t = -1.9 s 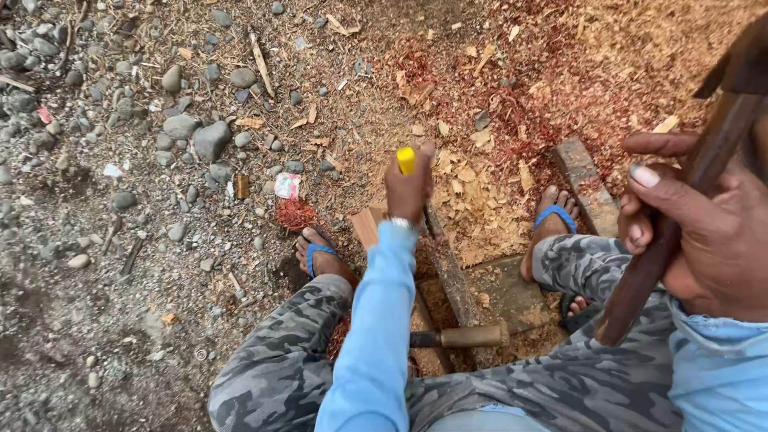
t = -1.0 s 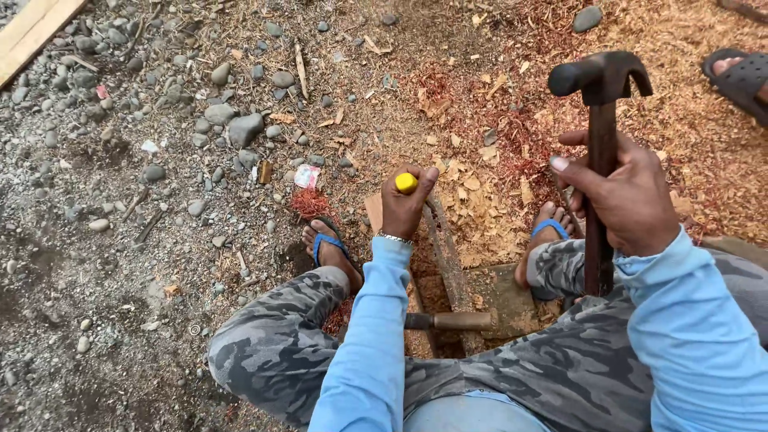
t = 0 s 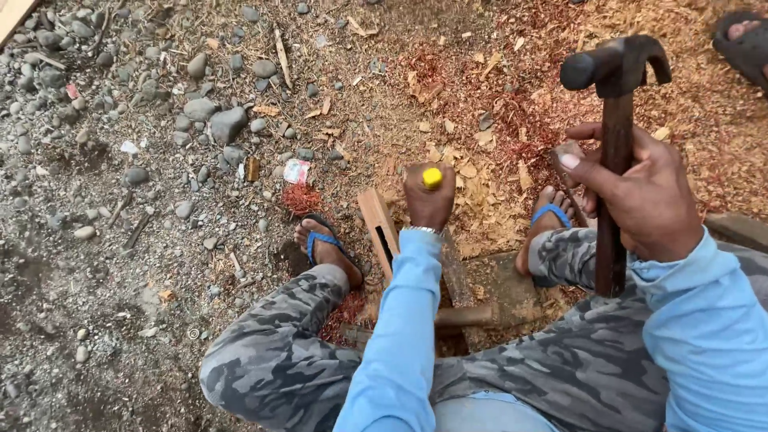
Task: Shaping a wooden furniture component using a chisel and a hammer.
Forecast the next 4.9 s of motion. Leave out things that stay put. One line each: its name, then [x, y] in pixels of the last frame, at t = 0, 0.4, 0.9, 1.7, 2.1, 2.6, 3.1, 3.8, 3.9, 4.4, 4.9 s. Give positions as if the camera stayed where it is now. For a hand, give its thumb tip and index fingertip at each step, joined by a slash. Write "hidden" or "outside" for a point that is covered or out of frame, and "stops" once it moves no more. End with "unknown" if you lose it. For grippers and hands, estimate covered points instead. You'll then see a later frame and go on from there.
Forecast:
claw hammer with dark wooden handle: [617, 138] [624, 133] [634, 118] [655, 137] [658, 151] [646, 159] [634, 164] [591, 223] [586, 214] [569, 218] [562, 221]
chisel with yellow handle: [432, 187] [419, 189] [413, 146] [394, 239] [409, 271] [389, 239] [412, 258] [423, 256] [423, 255] [424, 250] [433, 249]
left hand: [444, 163]/[441, 173] [439, 166]/[433, 182] [420, 111]/[415, 122] [434, 239]/[419, 203] [418, 273]/[464, 261] [397, 240]/[434, 209] [449, 263]/[452, 248] [458, 248]/[445, 257] [457, 245]/[441, 257] [456, 240]/[445, 249] [466, 237]/[452, 247]
right hand: [564, 161]/[570, 137] [571, 154]/[577, 132] [581, 143]/[585, 115] [602, 151]/[609, 125] [604, 159]/[615, 130] [593, 172]/[604, 145] [581, 181]/[595, 153] [545, 236]/[554, 210] [540, 232]/[551, 204] [526, 235]/[541, 204] [521, 238]/[541, 209]

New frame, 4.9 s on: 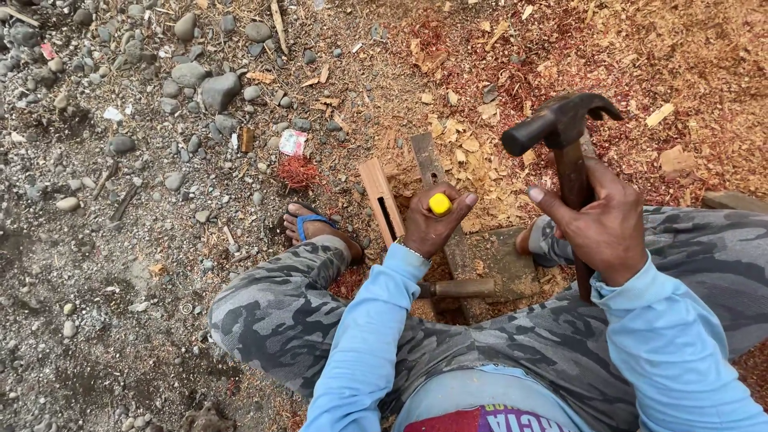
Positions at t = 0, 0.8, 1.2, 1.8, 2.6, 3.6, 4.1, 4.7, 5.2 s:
claw hammer with dark wooden handle: [572, 174] [514, 235] [570, 287] [494, 230] [536, 240] [536, 244] [536, 245] [583, 285] [544, 289]
chisel with yellow handle: [440, 211] [454, 217] [456, 220] [456, 227] [445, 210] [456, 209] [457, 210] [461, 223] [457, 227]
left hand: [473, 199]/[459, 210] [486, 207]/[470, 212] [488, 211]/[471, 215] [483, 223]/[480, 209] [474, 196]/[460, 213] [490, 201]/[469, 210] [490, 202]/[471, 211] [496, 216]/[477, 220] [486, 219]/[469, 222]
right hand: [532, 192]/[552, 165] [510, 276]/[526, 214] [534, 309]/[553, 235] [507, 268]/[507, 211] [529, 273]/[548, 227] [527, 281]/[546, 233] [528, 281]/[544, 232] [560, 302]/[594, 255] [535, 309]/[548, 249]

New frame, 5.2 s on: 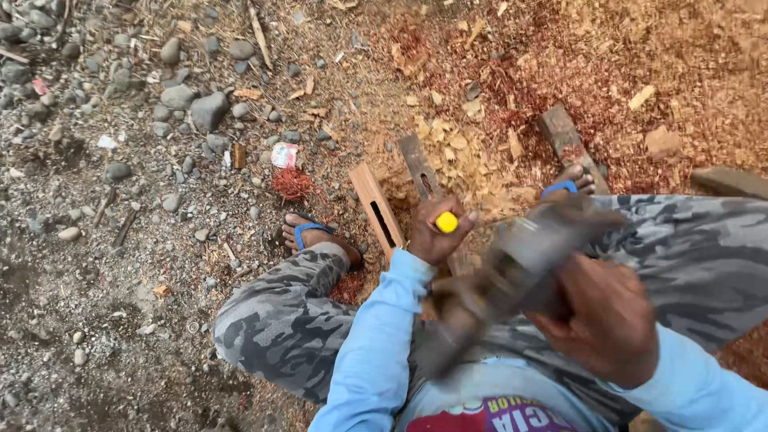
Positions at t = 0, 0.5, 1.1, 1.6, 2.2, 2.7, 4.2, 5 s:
claw hammer with dark wooden handle: [534, 282] [487, 241] [600, 146] [591, 147] [577, 142] [565, 146] [459, 196] [466, 196]
chisel with yellow handle: [446, 227] [444, 224] [440, 230] [394, 159] [391, 167] [391, 168] hidden hidden
left hand: [475, 217]/[458, 220] [463, 210]/[464, 218] [468, 224]/[458, 230] [407, 141]/[399, 146] [406, 148]/[402, 163] [404, 148]/[400, 163] [462, 173]/[453, 176] [463, 161]/[454, 163]
right hand: [527, 303]/[534, 242] [511, 277]/[499, 223] [575, 185]/[576, 145] [547, 186]/[563, 153] [537, 179]/[553, 169] [529, 184]/[545, 171] [491, 227]/[499, 206] [500, 234]/[502, 200]

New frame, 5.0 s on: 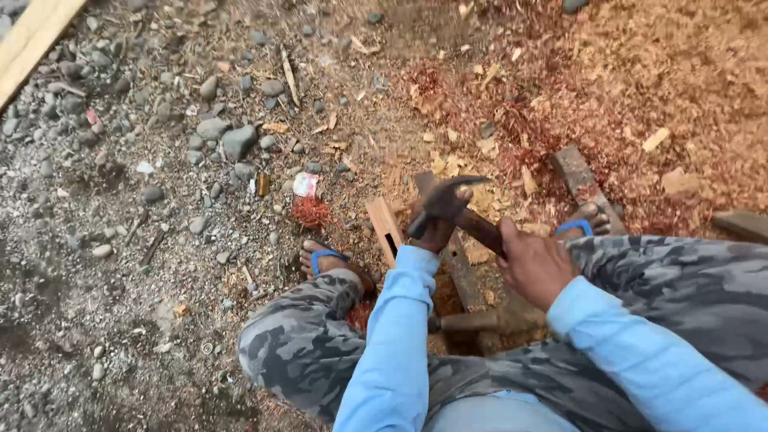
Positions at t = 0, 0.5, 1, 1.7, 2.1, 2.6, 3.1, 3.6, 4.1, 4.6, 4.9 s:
claw hammer with dark wooden handle: [472, 223] [467, 222] [471, 221] [582, 177] [595, 151] [591, 152] [581, 160] [577, 158] [571, 161] [572, 164] [507, 199]
chisel with yellow handle: hidden hidden [437, 221] [453, 238] [432, 182] [446, 191] [445, 191] [446, 191] [446, 191] [455, 190] [454, 182]
left hand: [469, 189]/[460, 190] [465, 191]/[458, 187] [456, 209]/[453, 204] [484, 220]/[472, 233] [467, 184]/[456, 183] [482, 195]/[461, 199] [482, 195]/[462, 198] [483, 195]/[462, 198] [482, 195]/[461, 198] [489, 194]/[470, 194] [482, 191]/[474, 187]
right hand: [505, 262]/[508, 229] [498, 262]/[502, 230] [501, 258]/[510, 233] [568, 208]/[596, 187] [559, 189]/[581, 178] [558, 191]/[580, 176] [552, 196]/[574, 179] [551, 199]/[571, 179] [547, 200]/[568, 183] [543, 204]/[562, 182] [523, 238]/[533, 226]

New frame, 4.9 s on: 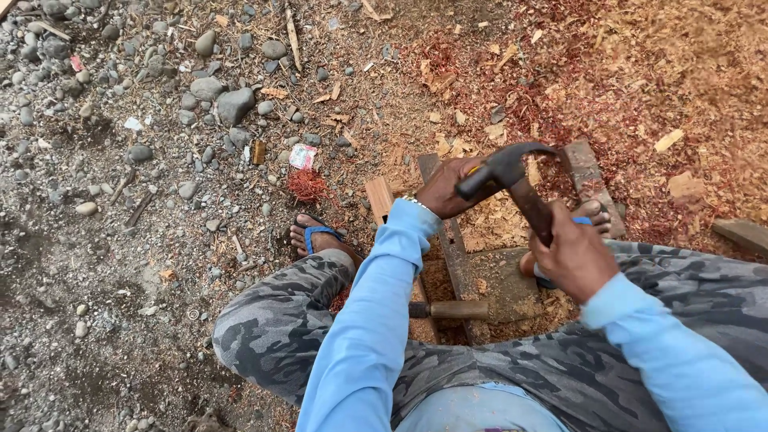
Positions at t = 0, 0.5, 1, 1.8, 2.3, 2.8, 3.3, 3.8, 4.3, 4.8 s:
claw hammer with dark wooden handle: [524, 196] [497, 209] [489, 214] [484, 226] [480, 231] [520, 221] [613, 192] [603, 185] [591, 177] [597, 178]
chisel with yellow handle: [472, 173] hidden hidden hidden hidden [469, 254] [439, 175] [445, 185] [438, 143] [443, 164]
left hand: [500, 184]/[492, 179] [485, 194]/[490, 177] [428, 229]/[425, 228] [449, 227]/[437, 224] [469, 207]/[472, 196] [497, 246]/[482, 246] [469, 163]/[461, 172] [468, 167]/[456, 183] [458, 125]/[449, 135] [459, 150]/[451, 152]
right hand: [536, 237]/[548, 225] [519, 250]/[530, 227] [511, 254]/[524, 221] [504, 266]/[518, 232] [501, 277]/[510, 246] [515, 258]/[531, 234] [575, 220]/[601, 203] [566, 208]/[586, 182] [559, 206]/[580, 175] [567, 205]/[583, 186]

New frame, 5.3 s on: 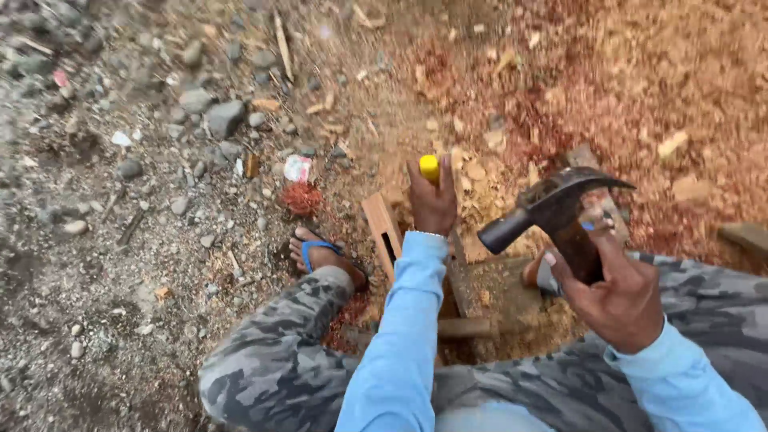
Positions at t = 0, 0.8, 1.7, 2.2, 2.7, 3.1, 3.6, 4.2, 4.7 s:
claw hammer with dark wooden handle: [571, 238] [567, 250] [566, 240] [567, 244] [571, 245] [560, 234] [536, 189] [459, 162] [495, 183]
chisel with yellow handle: [432, 179] [423, 226] [427, 198] [421, 207] [418, 205] [416, 200] [415, 183] [426, 184] [453, 250]
left hand: [442, 150]/[433, 153] [418, 220]/[428, 210] [451, 172]/[444, 190] [443, 184]/[433, 193] [441, 183]/[431, 193] [430, 184]/[427, 176] [434, 158]/[427, 165] [450, 169]/[445, 175] [483, 227]/[469, 238]
right hand: [554, 260]/[580, 221] [560, 269]/[576, 232] [557, 260]/[581, 227] [556, 263]/[579, 235] [559, 263]/[581, 235] [547, 258]/[565, 222] [544, 226]/[551, 168] [498, 175]/[465, 153] [527, 213]/[507, 166]

